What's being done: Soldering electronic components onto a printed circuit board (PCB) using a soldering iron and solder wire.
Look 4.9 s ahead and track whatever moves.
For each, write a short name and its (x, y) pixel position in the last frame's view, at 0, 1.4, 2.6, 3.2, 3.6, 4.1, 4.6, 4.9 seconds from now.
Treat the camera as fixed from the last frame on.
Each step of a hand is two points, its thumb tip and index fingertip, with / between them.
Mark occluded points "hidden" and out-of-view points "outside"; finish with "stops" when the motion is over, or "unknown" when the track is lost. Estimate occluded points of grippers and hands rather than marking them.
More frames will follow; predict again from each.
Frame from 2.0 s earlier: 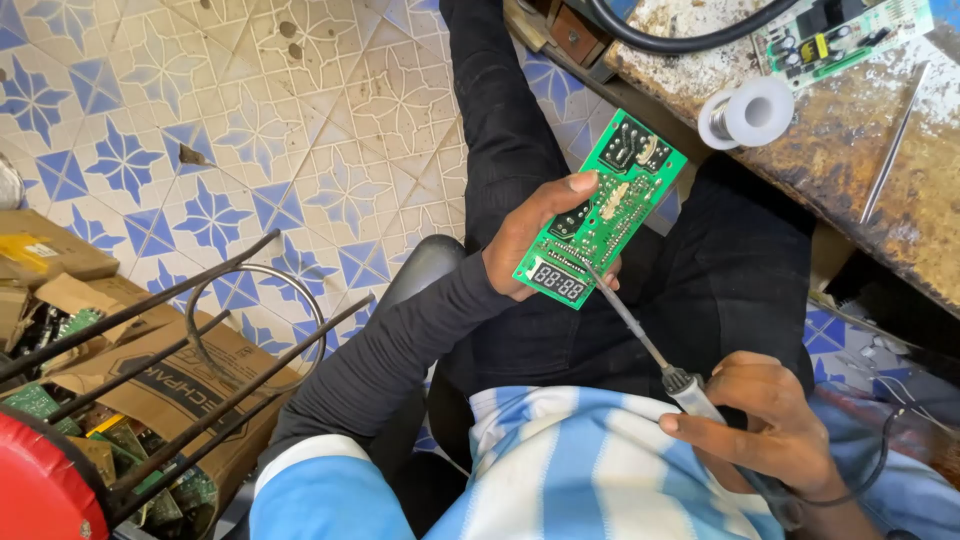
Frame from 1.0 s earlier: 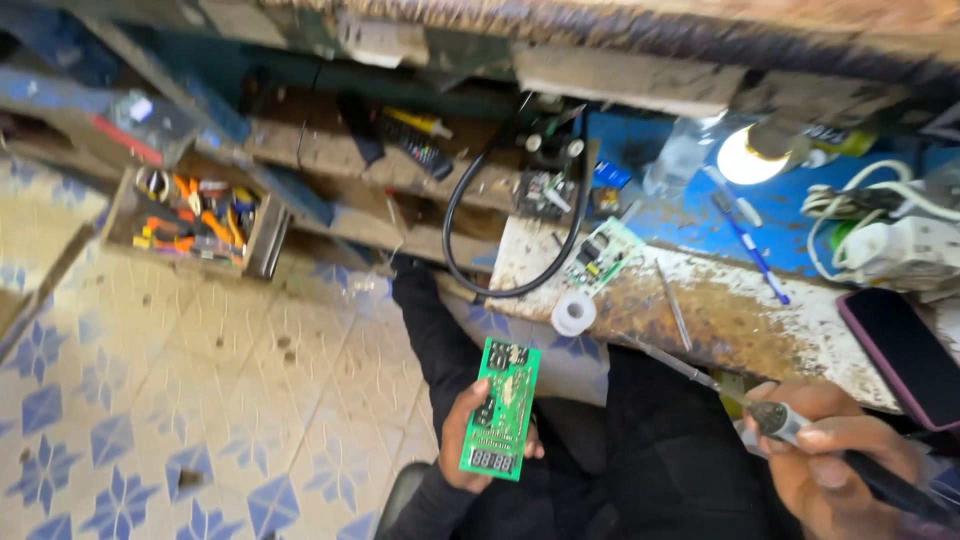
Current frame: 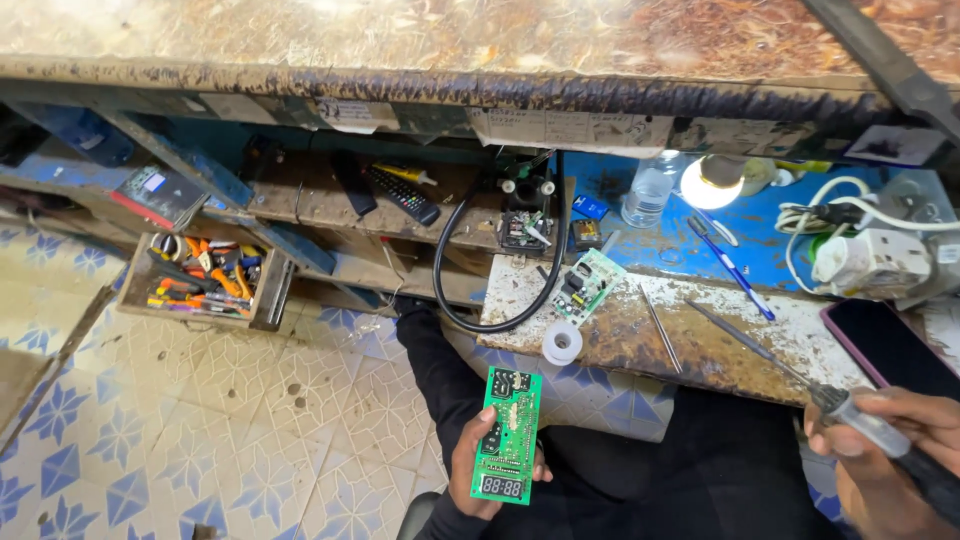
green circuit board with digit display: (507, 435) (513, 417) (514, 415) (517, 418) (518, 419) (526, 422) stops
soldering iron: (837, 405) (688, 343) (648, 463) (635, 458) (643, 466) stops
left hand: (492, 410)/(533, 401) (497, 397)/(543, 408) (496, 408)/(536, 402) (503, 409)/(540, 407) (501, 404)/(546, 412) (513, 406)/(554, 415) (516, 432)/(525, 404) (548, 490)/(517, 412)
right hand: (835, 427)/(834, 415) (693, 337)/(691, 339) (663, 467)/(652, 449) (647, 459)/(637, 445) (657, 466)/(649, 453) (649, 463)/(641, 453) (645, 464)/(639, 455) (650, 463)/(648, 453)

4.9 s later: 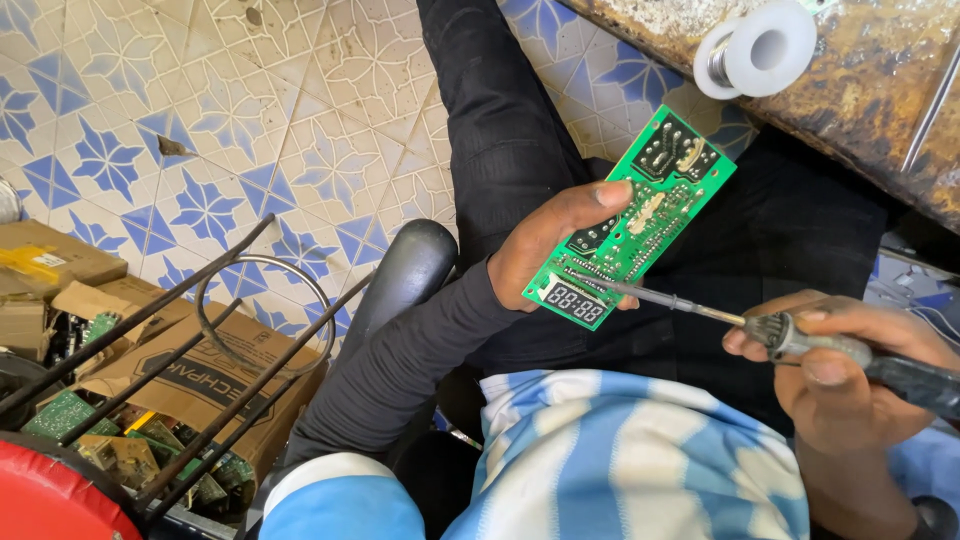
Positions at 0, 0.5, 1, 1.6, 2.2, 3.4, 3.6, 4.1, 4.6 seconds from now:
soldering iron: (780, 334) (782, 317) (799, 329) (803, 331) (801, 337) (801, 317) (816, 317) (801, 327) (797, 309)
left hand: (615, 306)/(620, 192) (613, 265)/(627, 183) (616, 193)/(673, 217) (598, 229)/(629, 180) (612, 201)/(665, 209) (620, 194)/(679, 221) (620, 194)/(674, 213) (612, 203)/(661, 212) (618, 190)/(674, 216)
right hand: (813, 346)/(804, 320) (826, 329)/(809, 302) (848, 338)/(826, 312) (851, 344)/(824, 321) (846, 353)/(814, 336) (856, 319)/(819, 298) (880, 321)/(842, 302) (861, 336)/(830, 310) (853, 308)/(817, 292)

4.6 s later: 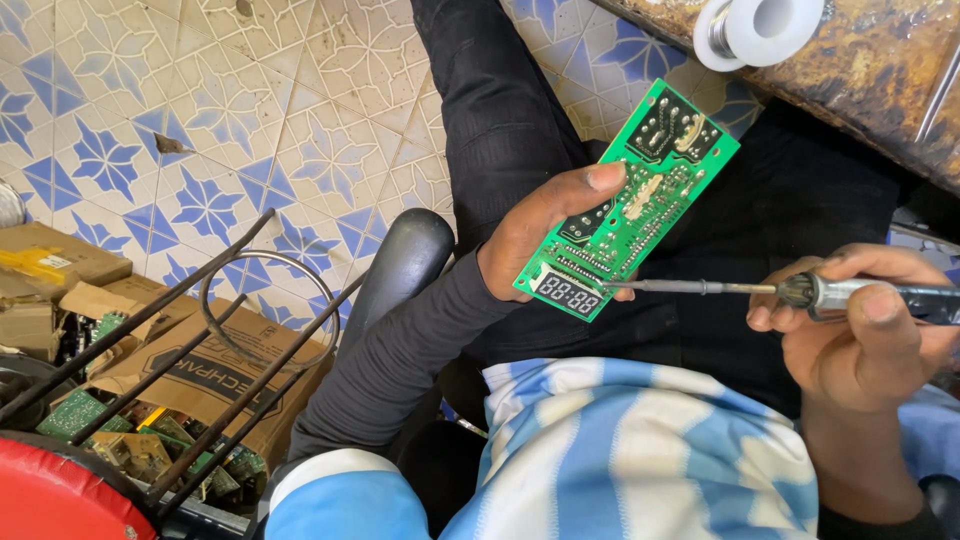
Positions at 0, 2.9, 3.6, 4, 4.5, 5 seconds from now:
green circuit board with digit display: (627, 201) hidden (576, 177) (564, 172) (584, 159) (560, 155)

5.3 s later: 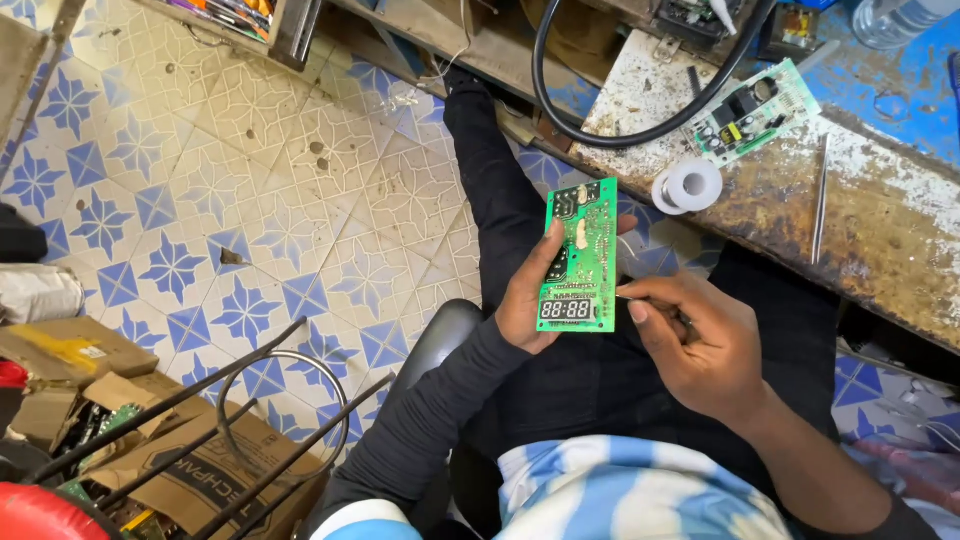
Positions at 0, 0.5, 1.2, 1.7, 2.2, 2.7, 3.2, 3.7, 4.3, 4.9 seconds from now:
green circuit board with digit display: (579, 256) (580, 264) (585, 272) (583, 271) (582, 272) (583, 271) (583, 273) (583, 271) (580, 276) (576, 265)
left hand: (570, 215)/(622, 218) (582, 239)/(610, 271) (581, 257)/(608, 290) (582, 256)/(654, 269) (575, 254)/(595, 288) (577, 253)/(595, 290) (576, 254)/(594, 290) (580, 245)/(604, 282) (559, 252)/(627, 260) (544, 235)/(606, 247)
right hand: (640, 299)/(625, 288) (623, 282)/(622, 268) (625, 285)/(625, 276) (644, 291)/(648, 282) (628, 287)/(633, 282) (631, 292)/(633, 285) (631, 290)/(628, 282) (623, 293)/(624, 284) (623, 326)/(622, 310) (623, 316)/(626, 301)

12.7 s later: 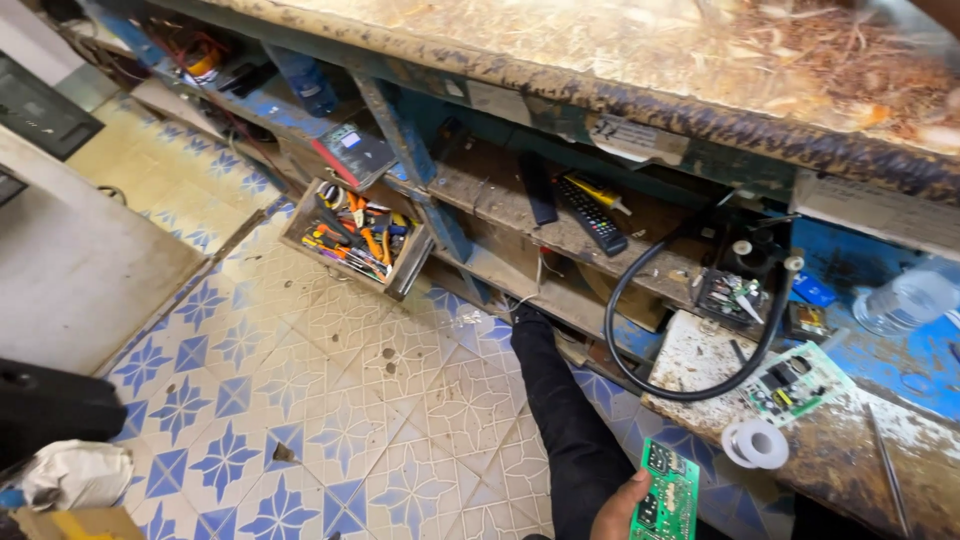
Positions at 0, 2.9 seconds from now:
green circuit board with digit display: (665, 499) (654, 531)
left hand: (660, 525)/(651, 466) (629, 511)/(663, 482)
right hand: (620, 59)/outside outside

